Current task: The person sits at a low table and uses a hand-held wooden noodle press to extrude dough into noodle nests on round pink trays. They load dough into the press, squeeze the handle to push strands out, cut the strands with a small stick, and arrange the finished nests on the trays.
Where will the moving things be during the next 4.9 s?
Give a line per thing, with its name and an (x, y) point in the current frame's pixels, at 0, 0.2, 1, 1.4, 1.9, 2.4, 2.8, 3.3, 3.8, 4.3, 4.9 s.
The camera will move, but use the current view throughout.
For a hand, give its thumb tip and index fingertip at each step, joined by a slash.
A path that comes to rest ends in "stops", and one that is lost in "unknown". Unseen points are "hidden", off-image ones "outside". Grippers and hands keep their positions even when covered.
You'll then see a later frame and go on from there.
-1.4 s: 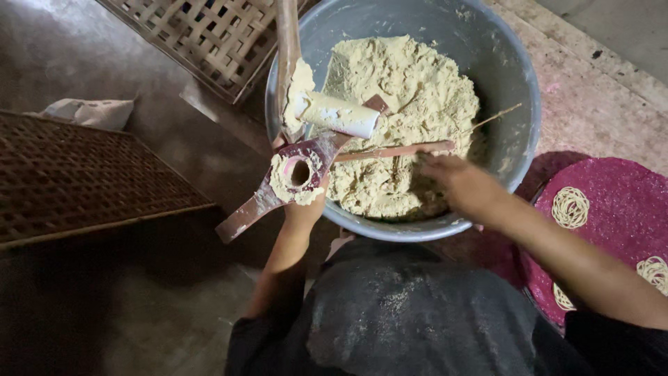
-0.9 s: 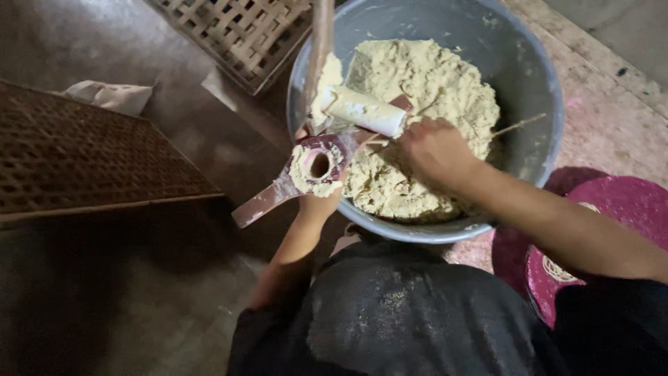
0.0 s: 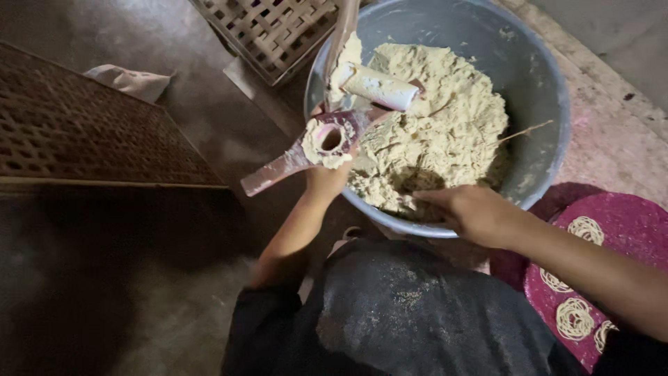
reddish wooden noodle press body: (328, 141) (328, 126) (374, 108) (381, 103) (390, 127) (365, 128) (343, 104) (349, 116) (304, 68) (490, 211) (591, 309)
wooden press plunger with white piston: (347, 69) (351, 54) (410, 25) outside (444, 64) (432, 77) (360, 11) (399, 40) outside (641, 210) outside
wooden dough spatula: (423, 200) (461, 177) (437, 108) (447, 114) (440, 131) (427, 139) (430, 108) (427, 138) (466, 158) (489, 190) (489, 190)
lump of pale dough: hidden (413, 159) (387, 101) (393, 93) (408, 124) (377, 110) (350, 98) (360, 112) (308, 64) (489, 205) hidden
left hand: (352, 144)/(345, 131) (357, 128)/(341, 100) (389, 107)/(381, 66) (396, 112)/(376, 51) (397, 130)/(391, 75) (378, 144)/(384, 95) (364, 109)/(356, 77) (361, 108)/(346, 59) (332, 87)/(330, 65) (487, 257)/(511, 243) (608, 365)/(629, 342)
right hand: (445, 218)/(414, 191) (491, 197)/(465, 179) (451, 173)/(451, 116) (459, 148)/(450, 124) (470, 142)/(459, 133) (468, 156)/(463, 140) (458, 135)/(447, 97) (443, 149)/(427, 138) (474, 178)/(481, 172) outside/(663, 147) outside

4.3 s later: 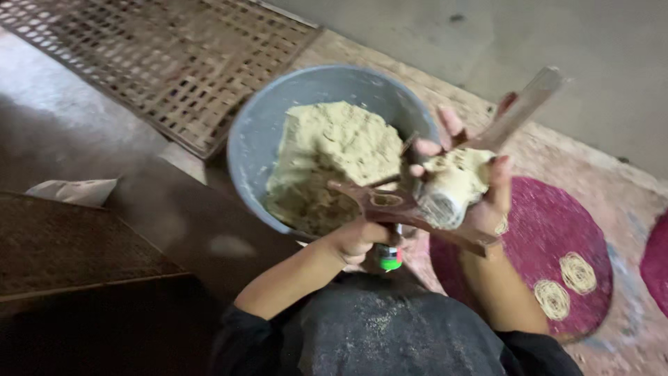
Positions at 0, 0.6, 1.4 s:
reddish wooden noodle press body: (388, 204) (494, 263) (584, 299)
wooden press plunger with white piston: (464, 167) (616, 330) (609, 294)
left hand: (397, 240)/(412, 225) (523, 306)/(532, 282) (557, 208)/(599, 197)
right hand: (518, 164)/(461, 125) (609, 342)/(647, 324) (663, 330)/(603, 344)

